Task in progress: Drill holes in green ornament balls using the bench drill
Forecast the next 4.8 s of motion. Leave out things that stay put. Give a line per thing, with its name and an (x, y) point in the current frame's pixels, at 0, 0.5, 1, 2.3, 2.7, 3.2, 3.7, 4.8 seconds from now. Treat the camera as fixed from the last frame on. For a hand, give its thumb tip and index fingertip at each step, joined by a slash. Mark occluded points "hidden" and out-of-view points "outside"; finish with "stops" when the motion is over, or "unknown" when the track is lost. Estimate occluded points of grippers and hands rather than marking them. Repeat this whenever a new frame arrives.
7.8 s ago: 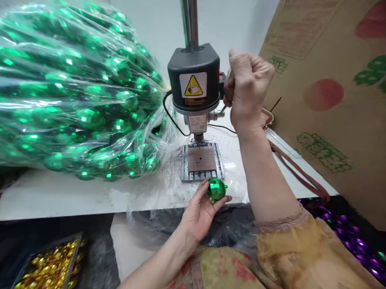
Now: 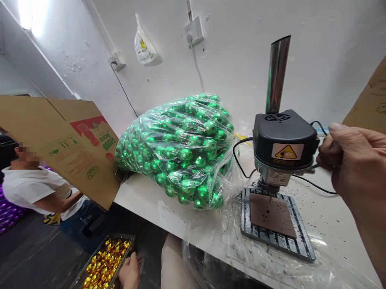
green faceted ornament ball: hidden hidden hidden (226, 159) (249, 193) (253, 205) (257, 215) (260, 226)
left hand: (136, 246)/(138, 256) (247, 232)/(261, 235) (226, 165)/(227, 164) (227, 168)/(232, 157) (246, 192)/(240, 180) (261, 216)/(244, 191) (265, 229)/(252, 203) (269, 243)/(250, 214)
right hand: (325, 130)/(331, 148) (330, 129)/(334, 152) (332, 125)/(337, 152) (333, 120)/(338, 151) (334, 124)/(339, 152) (337, 125)/(339, 152) (339, 122)/(338, 152) (340, 120)/(337, 150)

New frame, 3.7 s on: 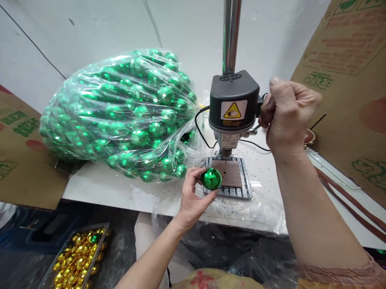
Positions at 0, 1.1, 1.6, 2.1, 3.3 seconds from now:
green faceted ornament ball: (211, 179) (213, 188) (213, 189) (215, 193) (225, 205)
left hand: (217, 189)/(207, 170) (219, 198)/(206, 180) (220, 198)/(206, 182) (223, 203)/(210, 184) (236, 215)/(222, 194)

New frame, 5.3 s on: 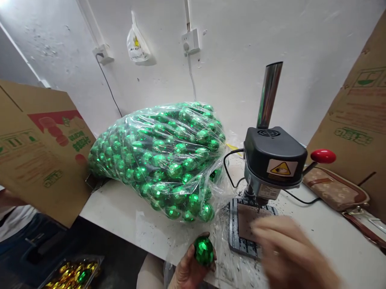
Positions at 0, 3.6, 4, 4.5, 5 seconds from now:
green faceted ornament ball: (204, 251) (217, 231) (216, 228) (217, 224) (216, 223)
green faceted ornament ball: hidden hidden (223, 175) (229, 183) (228, 186)
left hand: (193, 245)/(206, 235) (207, 207)/(209, 204) (206, 205)/(209, 203) (206, 202)/(214, 201) (205, 201)/(213, 198)

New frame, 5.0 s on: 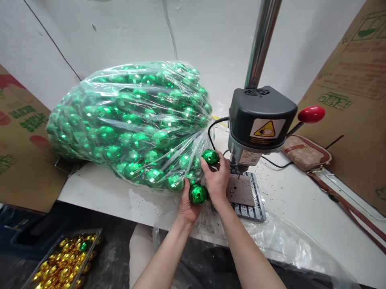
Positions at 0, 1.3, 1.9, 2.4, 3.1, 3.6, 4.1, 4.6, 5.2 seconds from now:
green faceted ornament ball: (210, 158) (204, 163) (206, 165) (205, 165) (219, 179) (217, 185) (211, 192) (207, 188) (207, 181)
left hand: (187, 174)/(195, 171) (186, 175)/(197, 170) (187, 174)/(198, 171) (186, 174)/(197, 171) (186, 174)/(198, 177) (185, 173)/(201, 174) (186, 174)/(200, 174) (186, 176)/(199, 173) (196, 176)/(205, 175)
right hand: (202, 158)/(215, 149) (204, 162)/(205, 150) (206, 162)/(205, 154) (218, 162)/(207, 152) (208, 185)/(221, 167) (206, 189)/(216, 171) (199, 197)/(211, 176) (197, 194)/(207, 174) (200, 183)/(211, 170)

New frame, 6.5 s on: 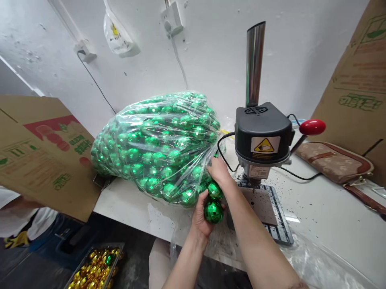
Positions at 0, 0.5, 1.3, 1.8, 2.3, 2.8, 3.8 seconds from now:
green faceted ornament ball: hidden (219, 165) (226, 167) (225, 168) (226, 169) (226, 169) (231, 181)
right hand: (206, 164)/(208, 162) (209, 163)/(216, 156) (218, 169)/(230, 163) (219, 172)/(228, 161) (219, 172)/(232, 160) (219, 172)/(230, 160) (221, 182)/(235, 166)

